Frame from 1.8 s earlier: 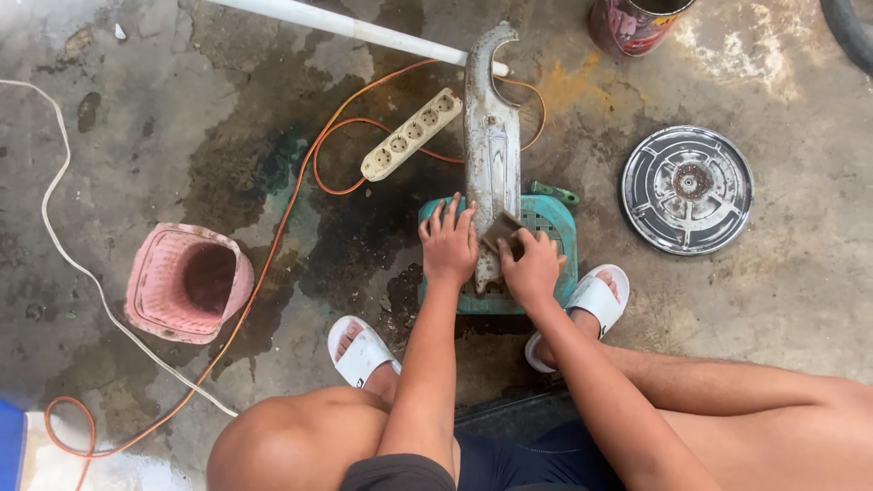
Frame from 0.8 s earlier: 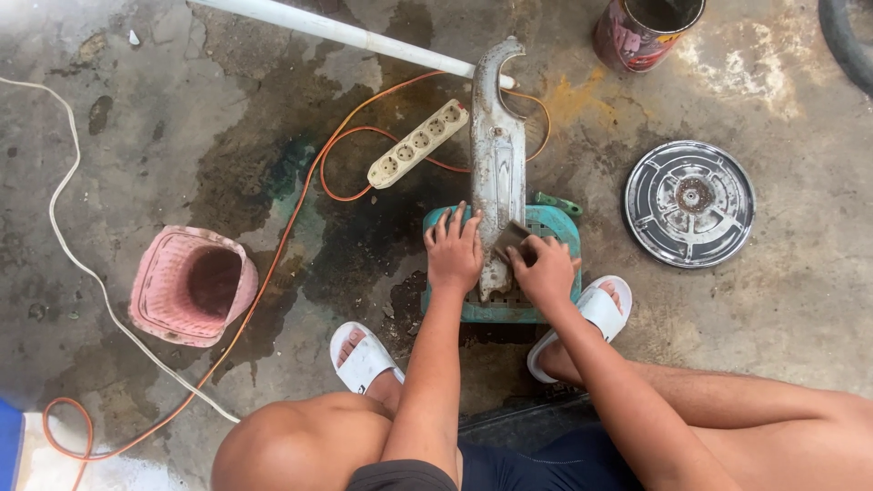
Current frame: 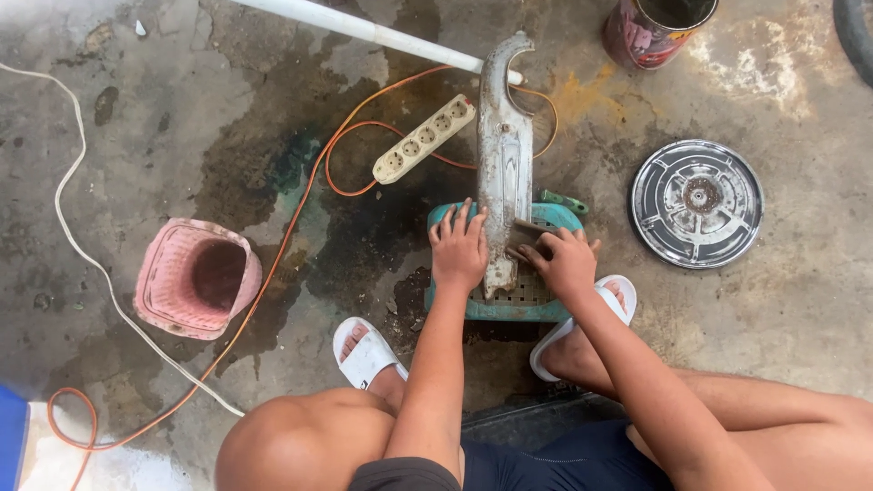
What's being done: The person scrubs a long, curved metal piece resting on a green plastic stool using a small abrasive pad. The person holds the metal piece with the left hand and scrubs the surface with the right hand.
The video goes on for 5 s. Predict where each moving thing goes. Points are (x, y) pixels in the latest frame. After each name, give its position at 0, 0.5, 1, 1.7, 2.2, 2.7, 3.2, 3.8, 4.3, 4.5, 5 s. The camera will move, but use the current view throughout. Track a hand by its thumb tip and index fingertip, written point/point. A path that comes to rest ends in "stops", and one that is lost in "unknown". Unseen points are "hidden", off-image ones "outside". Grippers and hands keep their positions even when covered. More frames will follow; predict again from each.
small brown abrasive pad: (528, 240) (525, 251) (525, 247) (536, 238) (536, 247) (535, 254) (535, 241) (536, 245) (528, 263) (534, 254) (541, 240)
left hand: (480, 229)/(485, 212) (480, 228)/(485, 210) (480, 226)/(485, 211) (479, 229)/(482, 213) (478, 226)/(482, 209) (479, 225)/(484, 207) (478, 237)/(477, 218) (484, 246)/(481, 215) stops
right hand: (521, 250)/(541, 251) (499, 278)/(511, 254) (497, 280)/(515, 252) (497, 271)/(524, 245) (496, 278)/(524, 252) (496, 288)/(522, 259) (503, 276)/(526, 249) (505, 280)/(525, 251) (499, 301)/(522, 270) (501, 292)/(522, 262) (507, 276)/(530, 247)

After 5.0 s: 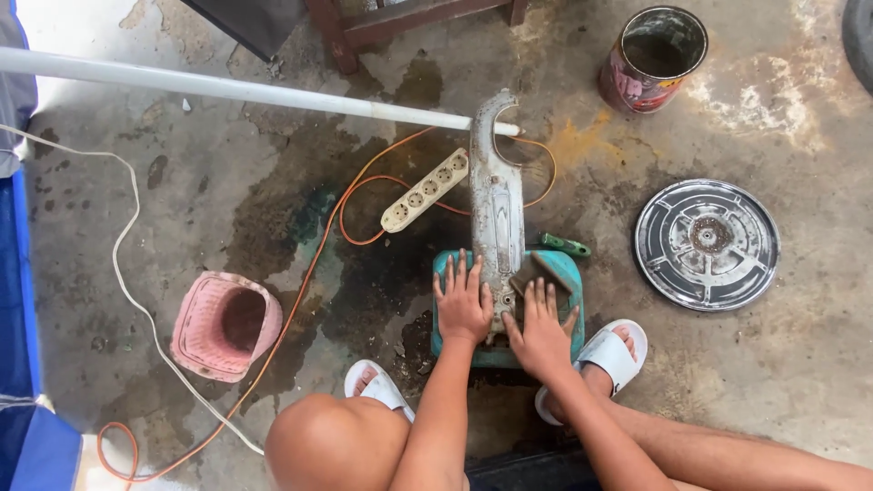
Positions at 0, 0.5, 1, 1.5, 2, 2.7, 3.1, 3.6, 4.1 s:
small brown abrasive pad: (540, 278) (528, 301) (527, 301) (539, 289) (531, 309) (532, 291) (533, 292) (542, 295) (549, 300)
right hand: (505, 314)/(530, 284) (494, 335)/(525, 306) (490, 336)/(520, 309) (506, 321)/(531, 294) (493, 345)/(521, 317) (493, 327)/(521, 300) (492, 332)/(522, 302) (502, 328)/(532, 302) (508, 340)/(539, 311)

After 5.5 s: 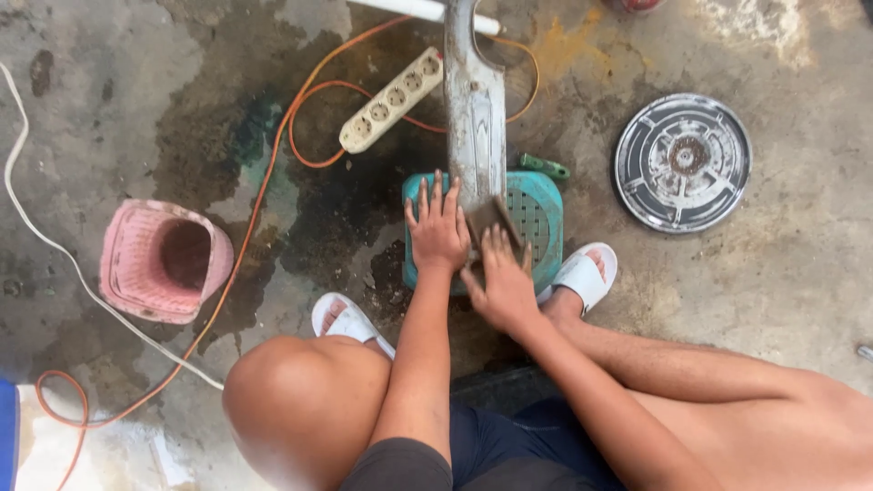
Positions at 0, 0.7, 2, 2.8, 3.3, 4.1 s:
small brown abrasive pad: (492, 224) (491, 229) (503, 195) (512, 218) (514, 202) (502, 216)
right hand: (463, 273)/(486, 234) (456, 277)/(484, 237) (474, 240)/(500, 205) (479, 267)/(505, 233) (484, 246)/(504, 215) (480, 261)/(498, 227)

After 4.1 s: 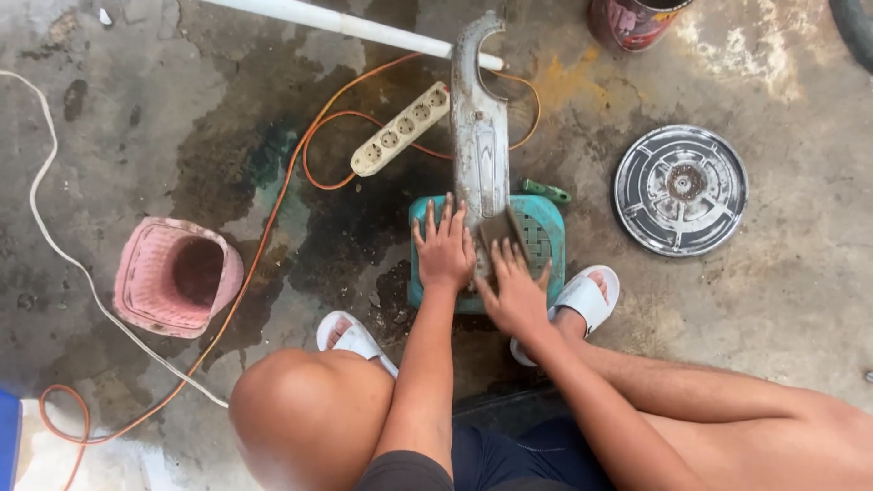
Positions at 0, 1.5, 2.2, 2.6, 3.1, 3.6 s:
small brown abrasive pad: (499, 235) (508, 229) (546, 220) (514, 243) stops
right hand: (478, 278)/(495, 245) (479, 269)/(500, 237) (540, 236)/(552, 229) (523, 274)/(499, 247) (513, 274)/(498, 251) (511, 274)/(501, 252)

